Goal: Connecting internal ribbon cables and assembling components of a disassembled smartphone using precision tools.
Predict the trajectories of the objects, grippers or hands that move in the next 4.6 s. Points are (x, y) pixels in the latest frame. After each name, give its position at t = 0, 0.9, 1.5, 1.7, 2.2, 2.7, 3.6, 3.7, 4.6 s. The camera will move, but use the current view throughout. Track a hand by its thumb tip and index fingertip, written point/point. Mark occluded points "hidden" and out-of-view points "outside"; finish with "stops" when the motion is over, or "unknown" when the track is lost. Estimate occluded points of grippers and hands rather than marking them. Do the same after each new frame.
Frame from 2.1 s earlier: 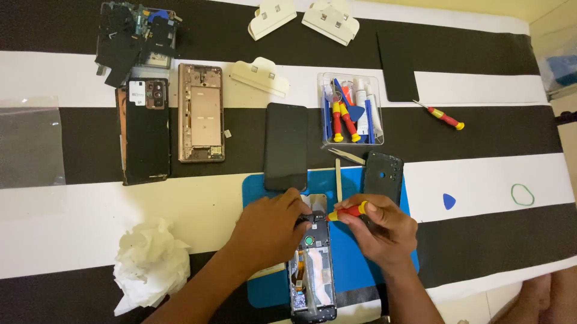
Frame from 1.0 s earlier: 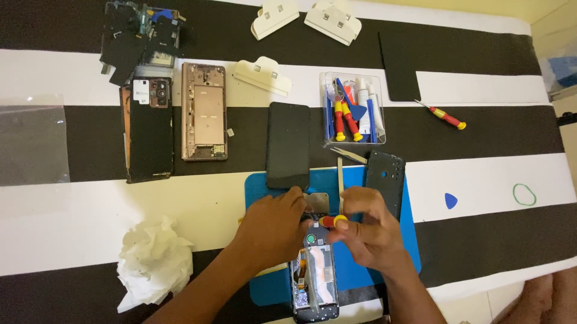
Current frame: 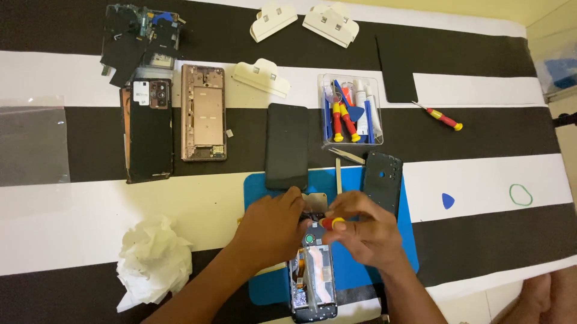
red and yellow screwdriver: (331, 223) (328, 227) (335, 224) (340, 226) (340, 223) (388, 234) (369, 256) (365, 257) (342, 287)
left hand: (311, 221)/(303, 209) (311, 223)/(303, 210) (313, 222)/(307, 212) (311, 223)/(307, 209) (311, 223)/(306, 210) (309, 219)/(304, 212) (303, 225)/(306, 210) (305, 233)/(310, 217) (310, 220)/(306, 208)
right hand: (323, 241)/(333, 225) (333, 233)/(328, 230) (335, 228)/(331, 222) (332, 230)/(341, 226) (343, 231)/(346, 221) (392, 239)/(416, 224) (368, 257)/(386, 226) (365, 254)/(368, 229) (318, 312)/(340, 267)

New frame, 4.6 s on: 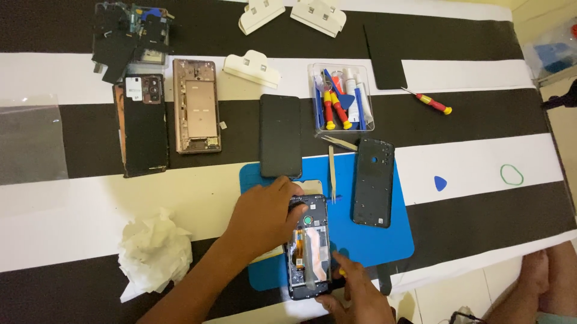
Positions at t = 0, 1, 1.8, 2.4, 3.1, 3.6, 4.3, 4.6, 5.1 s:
red and yellow screwdriver: (341, 272) (348, 264) (341, 261) (341, 263) (361, 223) (365, 215) (350, 212) (347, 212) (381, 191)
opened smartphone with exposed ribbon cables: (308, 247) (312, 230) (309, 228) stops
left hand: (305, 206)/(301, 195) (303, 185)/(300, 177) (303, 198)/(301, 174) (301, 228)/(301, 174) (283, 205)/(278, 199) (285, 210)/(281, 199) (281, 203)/(280, 202) (282, 205)/(281, 200) (283, 206)/(278, 205)
right hand: (318, 297)/(338, 253) (322, 282)/(340, 236) (310, 276)/(333, 243) (313, 281)/(333, 247) (342, 217)/(345, 195) (344, 214)/(348, 199) (332, 211)/(334, 201) (330, 211)/(331, 200) (366, 207)/(363, 181)

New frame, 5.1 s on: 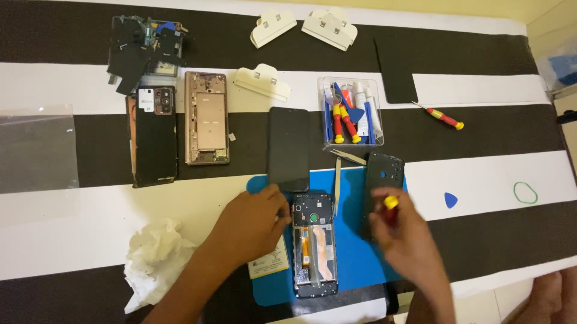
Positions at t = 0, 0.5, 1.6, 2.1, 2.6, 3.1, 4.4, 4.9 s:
red and yellow screwdriver: (390, 207) (383, 171) (472, 168) (415, 166) (408, 166) (362, 191) (273, 184) (272, 184)
straight metal tweezers: (338, 185) (338, 185) (338, 185) (338, 185) (338, 185) (338, 185) (386, 164) (403, 182)
left hand: (290, 220)/(285, 218) (293, 200)/(295, 191) (304, 217)/(311, 196) (305, 217)/(308, 194) (305, 217)/(309, 195) (322, 230)/(323, 203) (295, 200)/(294, 194) (295, 199)/(294, 195)
right hand: (375, 223)/(372, 196) (381, 168)/(406, 141) (468, 161)/(507, 153) (407, 167)/(431, 146) (399, 168)/(422, 147) (357, 199)/(376, 169) (395, 165)/(390, 160) (411, 178)/(416, 169)

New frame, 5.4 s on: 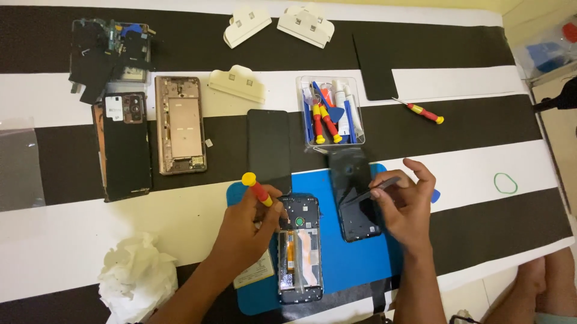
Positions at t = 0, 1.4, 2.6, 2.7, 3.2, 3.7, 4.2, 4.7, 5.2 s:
red and yellow screwdriver: (259, 191) (262, 192) (261, 190) (261, 191) (268, 196) (269, 193) (270, 194) (269, 195) (283, 210)
black phone back cover: (354, 194) (336, 206) stops
straight metal tweezers: (371, 191) (366, 215) (393, 214) (402, 210) (388, 202) (385, 202) (379, 207) (380, 210) (359, 223)
left hand: (280, 206)/(278, 197) (281, 206)/(280, 198) (280, 206)/(279, 196) (280, 207)/(280, 196) (287, 211)/(286, 205) (287, 209)/(287, 209) (287, 210)/(287, 205) (287, 211)/(287, 204) (305, 219)/(308, 218)
right hand: (374, 192)/(404, 163) (361, 216)/(367, 217) (381, 218)/(375, 207) (385, 214)/(381, 205) (370, 205)/(372, 196) (364, 204)/(371, 198) (357, 206)/(361, 202) (359, 205)/(363, 204) (342, 227)/(350, 224)

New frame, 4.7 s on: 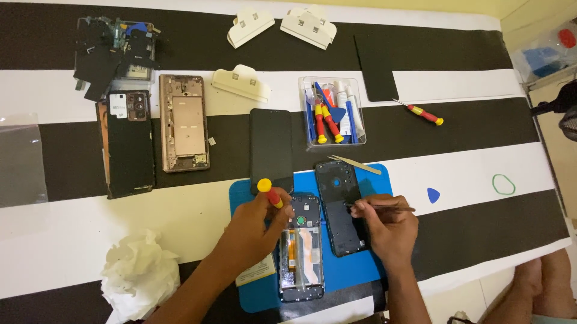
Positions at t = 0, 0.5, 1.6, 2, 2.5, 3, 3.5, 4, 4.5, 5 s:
red and yellow screwdriver: (271, 193) (285, 208) (285, 212) (285, 213) (288, 215) (290, 217) (272, 206) (277, 208) stops
straight metal tweezers: (382, 208) (362, 222) (353, 223) (353, 222) (353, 222) (353, 222) (358, 228) (353, 237) (341, 259) (331, 266)
left hand: (290, 209)/(289, 203) (307, 217)/(310, 217) (306, 219)/(309, 218) (305, 221)/(309, 221) (305, 221)/(311, 226) (306, 220)/(312, 226) (298, 213)/(302, 212) stops
right hand: (360, 204)/(364, 203) (344, 225)/(352, 222) (333, 228)/(337, 223) (333, 229)/(338, 223) (331, 229)/(334, 223) (331, 228)/(337, 222) (335, 234)/(342, 226) (331, 244)/(335, 233) (322, 247)/(325, 251) (315, 246)/(320, 262)

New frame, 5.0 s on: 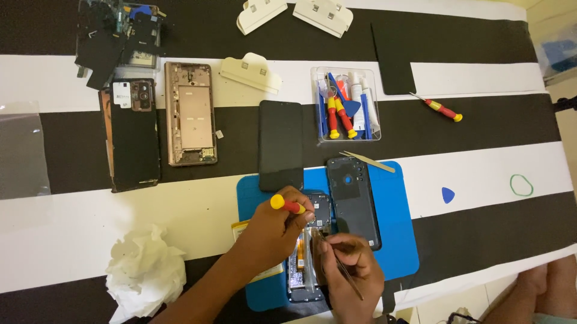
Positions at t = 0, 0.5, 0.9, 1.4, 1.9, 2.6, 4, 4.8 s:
red and yellow screwdriver: (288, 205) (289, 205) (289, 204) (288, 205) (288, 204) (289, 204) (364, 214) (351, 224)
straight metal tweezers: (341, 265) (339, 265) (353, 272) (349, 262) (351, 262) (361, 252) (392, 194) (392, 194)
left hand: (310, 212)/(311, 211) (310, 212)/(312, 211) (311, 213)/(311, 214) (310, 212)/(311, 212) (310, 212)/(311, 211) (311, 213)/(311, 211) (311, 224)/(322, 207) (312, 220)/(321, 209)
right hand: (325, 244)/(330, 261) (325, 242)/(331, 258) (335, 246)/(335, 250) (331, 241)/(336, 251) (332, 241)/(339, 253) (345, 246)/(353, 249) (355, 220)/(385, 205) (357, 230)/(363, 223)

